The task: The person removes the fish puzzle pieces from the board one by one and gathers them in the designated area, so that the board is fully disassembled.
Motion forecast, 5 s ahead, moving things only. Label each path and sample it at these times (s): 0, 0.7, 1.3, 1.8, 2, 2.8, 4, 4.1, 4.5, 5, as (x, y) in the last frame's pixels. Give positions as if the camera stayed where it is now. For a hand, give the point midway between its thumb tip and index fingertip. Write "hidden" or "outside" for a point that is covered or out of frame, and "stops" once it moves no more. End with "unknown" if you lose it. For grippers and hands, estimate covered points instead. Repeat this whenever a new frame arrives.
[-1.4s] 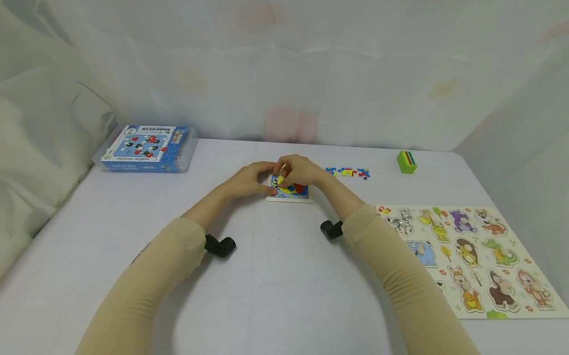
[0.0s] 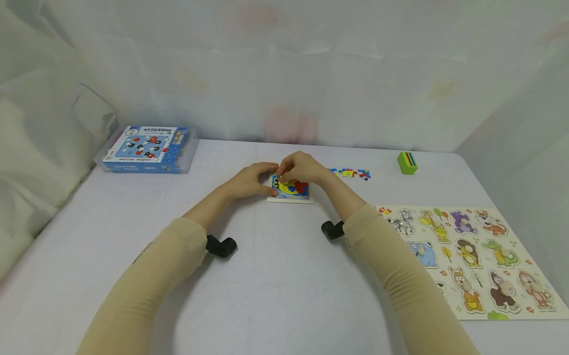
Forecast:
blue and yellow fish-eye puzzle piece: (278, 181) (279, 178) (310, 167) (326, 175) (331, 179) (335, 184) stops
right hand: (272, 179) (273, 172) (305, 163) (322, 172) (326, 175) (330, 183) (331, 177) (330, 174) (312, 164) (289, 170)

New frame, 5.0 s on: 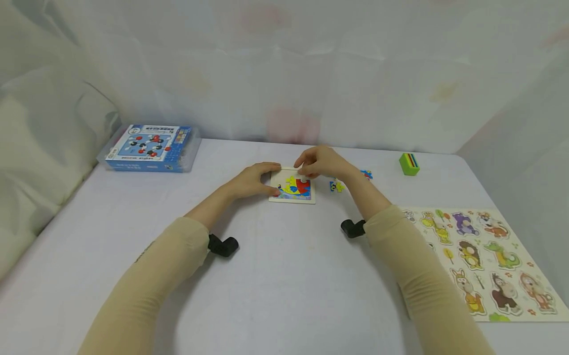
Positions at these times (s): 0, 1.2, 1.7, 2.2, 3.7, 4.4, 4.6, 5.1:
right hand: (291, 170) (285, 182) (284, 183) (285, 183) (287, 182) stops

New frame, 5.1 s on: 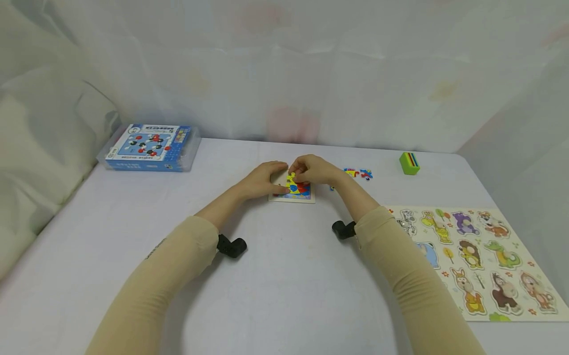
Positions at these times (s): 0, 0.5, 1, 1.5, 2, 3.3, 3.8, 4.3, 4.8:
yellow fish-body puzzle piece: (293, 182) (292, 182) (294, 177) (314, 167) (337, 172) (352, 186) stops
right hand: (286, 177) (286, 176) (288, 169) (307, 160) (333, 164) (348, 181) (348, 182) (348, 177) (329, 171)

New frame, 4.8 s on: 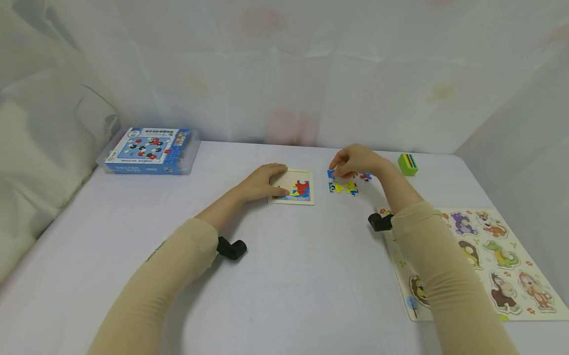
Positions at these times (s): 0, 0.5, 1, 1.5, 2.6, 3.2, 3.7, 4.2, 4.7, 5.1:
red fish-tail puzzle piece: (302, 186) (302, 186) (303, 187) (303, 185) (302, 185) (303, 184) (316, 172) (343, 170) (361, 175) (366, 183)
right hand: (327, 173) (304, 177) (296, 184) (295, 186) (296, 184) (297, 184) (309, 169) (335, 166) (353, 170) (362, 178)

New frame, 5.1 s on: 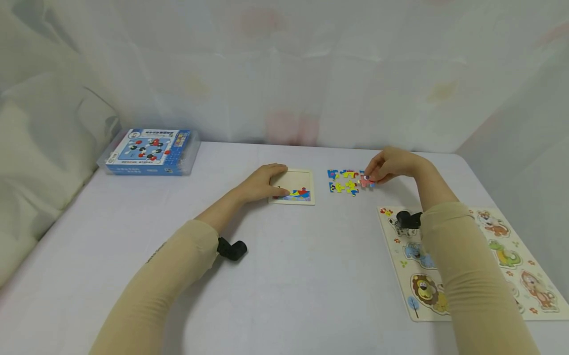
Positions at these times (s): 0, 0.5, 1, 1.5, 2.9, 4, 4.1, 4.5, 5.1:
right hand: (363, 178) (365, 183) (366, 185) (366, 185) (301, 178) (275, 190) stops

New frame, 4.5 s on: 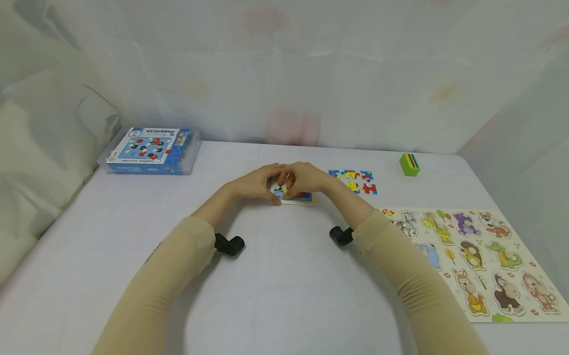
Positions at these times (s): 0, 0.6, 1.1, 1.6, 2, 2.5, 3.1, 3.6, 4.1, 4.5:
light blue corner puzzle piece: (279, 192) (279, 192) (279, 192) (279, 191) (278, 190) (278, 190) (287, 182) (310, 176) (328, 184) (333, 192)
right hand: (276, 192) (277, 193) (276, 192) (276, 188) (275, 187) (277, 186) (282, 175) (307, 169) (324, 178) (331, 185)

